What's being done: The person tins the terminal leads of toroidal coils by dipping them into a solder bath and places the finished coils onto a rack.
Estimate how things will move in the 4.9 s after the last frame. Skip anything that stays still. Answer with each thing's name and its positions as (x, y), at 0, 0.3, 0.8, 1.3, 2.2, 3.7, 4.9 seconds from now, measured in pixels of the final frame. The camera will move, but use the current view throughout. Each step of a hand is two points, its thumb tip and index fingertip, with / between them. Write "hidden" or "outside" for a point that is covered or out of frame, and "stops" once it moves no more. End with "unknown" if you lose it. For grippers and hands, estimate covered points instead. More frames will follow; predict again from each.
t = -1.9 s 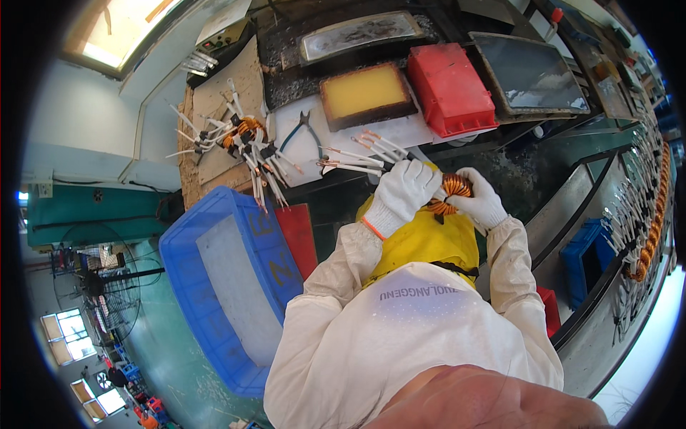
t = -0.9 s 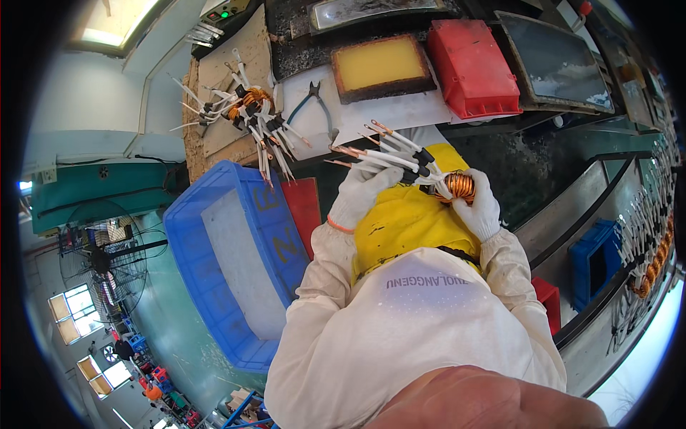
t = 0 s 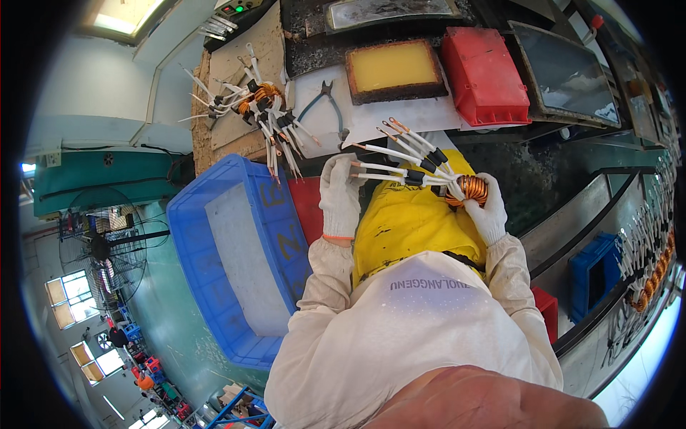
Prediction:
copper toroidal coil with white leads: (468, 191) (471, 189) (471, 193) (468, 192) (475, 171) (487, 104) (478, 71)
left hand: (341, 161)/(349, 157) (342, 157)/(358, 153) (407, 155)/(415, 156) (421, 151)/(428, 155) (457, 196)/(457, 182) (471, 111)/(496, 119) (467, 72)/(496, 84)
right hand: (468, 200)/(479, 176) (470, 199)/(480, 176) (471, 205)/(478, 180) (470, 206)/(476, 180) (476, 184)/(485, 153) (610, 250)/(592, 234) (636, 184)/(613, 169)

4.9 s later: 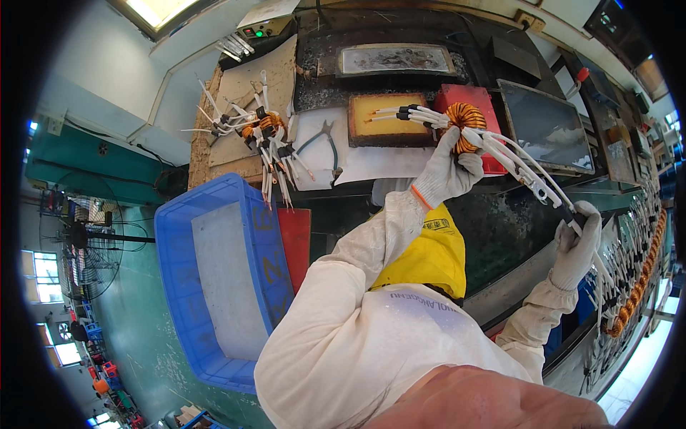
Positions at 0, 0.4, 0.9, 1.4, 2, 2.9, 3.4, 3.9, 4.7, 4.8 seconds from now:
copper toroidal coil with white leads: (463, 125) (474, 114) (479, 91) (474, 83) (472, 81) stops
left hand: (454, 126)/(478, 137) (460, 113)/(483, 124) (467, 88)/(475, 92) (462, 79)/(473, 86) (458, 77)/(474, 85) (450, 76)/(471, 85) stops
right hand: (598, 215)/(577, 206) (599, 220)/(579, 210) (555, 201)/(541, 191) (551, 184)/(538, 174) (555, 175)/(543, 164) (551, 167)/(539, 158) stops

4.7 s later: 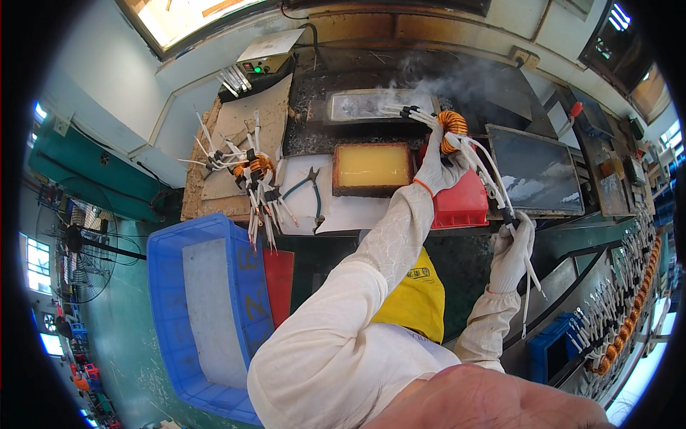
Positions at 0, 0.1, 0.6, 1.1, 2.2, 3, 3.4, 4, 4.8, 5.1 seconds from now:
copper toroidal coil with white leads: (450, 130) (450, 130) (453, 131) (464, 138) (486, 172) (479, 166) (481, 172) (489, 173) (489, 170) (482, 175)
left hand: (434, 125)/(456, 135) (435, 125)/(456, 135) (439, 125)/(459, 135) (453, 133)/(464, 142) (480, 171)/(481, 168) (475, 164)/(474, 161) (480, 169)/(479, 167) (482, 172)/(483, 167) (458, 213)/(460, 191) (454, 223)/(460, 198)
right hand: (530, 221)/(519, 212) (530, 221)/(519, 212) (531, 225)/(521, 216) (540, 240)/(530, 229) (521, 255)/(512, 249) (492, 256)/(470, 266) (470, 254)/(473, 262) (504, 188)/(508, 178) (482, 168)/(492, 165) (472, 182)/(493, 169)

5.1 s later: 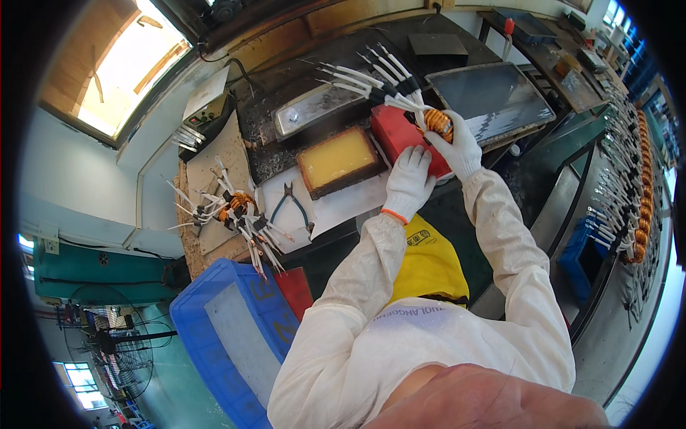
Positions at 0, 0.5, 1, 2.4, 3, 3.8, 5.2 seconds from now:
copper toroidal coil with white leads: (437, 124) (453, 140) (451, 137) (452, 137) (461, 130) (469, 129) (469, 130)
left hand: (432, 180)/(428, 154) (436, 181)/(429, 154) (436, 179)/(428, 153) (452, 125)/(462, 102) (332, 279)/(323, 261) (321, 298)/(308, 281) (322, 300)/(308, 282)
right hand: (431, 134)/(446, 115) (441, 144)/(463, 131) (439, 140)/(460, 129) (438, 140)/(461, 126) (449, 132)/(470, 123) (458, 129)/(478, 122) (460, 131)/(478, 124)

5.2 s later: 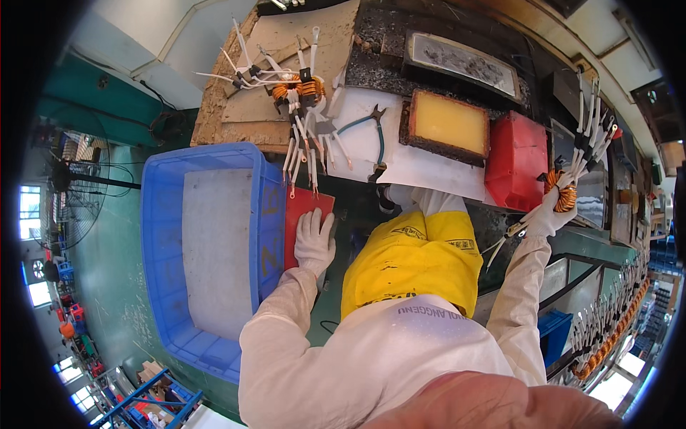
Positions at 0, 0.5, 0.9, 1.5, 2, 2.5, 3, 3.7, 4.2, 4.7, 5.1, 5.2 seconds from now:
copper toroidal coil with white leads: (562, 193) (567, 196) (564, 193) (571, 198) (595, 247) (588, 256) (630, 274) (579, 389) (566, 407) outside (535, 411) (539, 407)
right hand: (557, 188)/(570, 194) (555, 190)/(570, 198) (540, 182)/(558, 188) (548, 186)/(562, 192) (579, 238)/(591, 234) (576, 248)/(585, 244) (611, 253)/(621, 250) (569, 385)/(578, 387) (558, 409)/(565, 409) outside (525, 411)/(533, 413) (529, 407)/(537, 409)

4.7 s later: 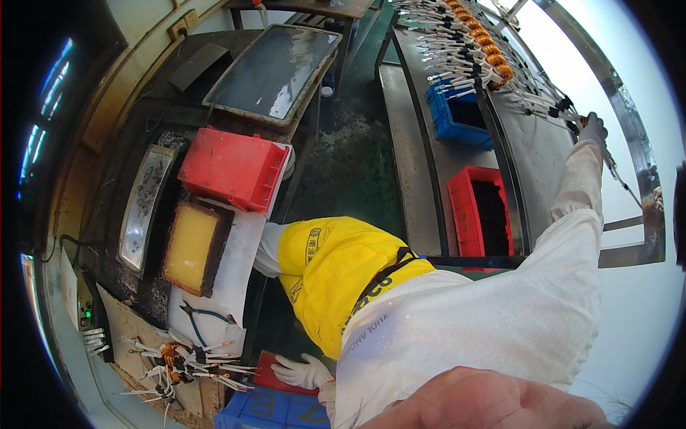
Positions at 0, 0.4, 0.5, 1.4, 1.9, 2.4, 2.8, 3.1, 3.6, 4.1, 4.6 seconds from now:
copper toroidal coil with white leads: (582, 123) (535, 140) (531, 138) (526, 135) (515, 128) (517, 124) (514, 100) (506, 85) (514, 109) stops
left hand: (301, 359)/(275, 359) (300, 357)/(275, 357) (300, 359)/(274, 359) (294, 358)/(273, 358) (296, 360)/(274, 359) (297, 360)/(274, 359) (296, 360)/(274, 358) (297, 361)/(275, 359) (302, 357)/(277, 356) (302, 354)/(276, 354) (274, 353)/(263, 355)
right hand: (584, 129)/(590, 120) (533, 143)/(537, 133) (530, 140)/(535, 129) (521, 139)/(524, 131) (511, 122)/(508, 116) (517, 136)/(516, 115) (504, 111)/(506, 95) (498, 80)/(511, 77) (485, 110)/(493, 96) (386, 185)/(384, 180) (290, 269)/(287, 280)

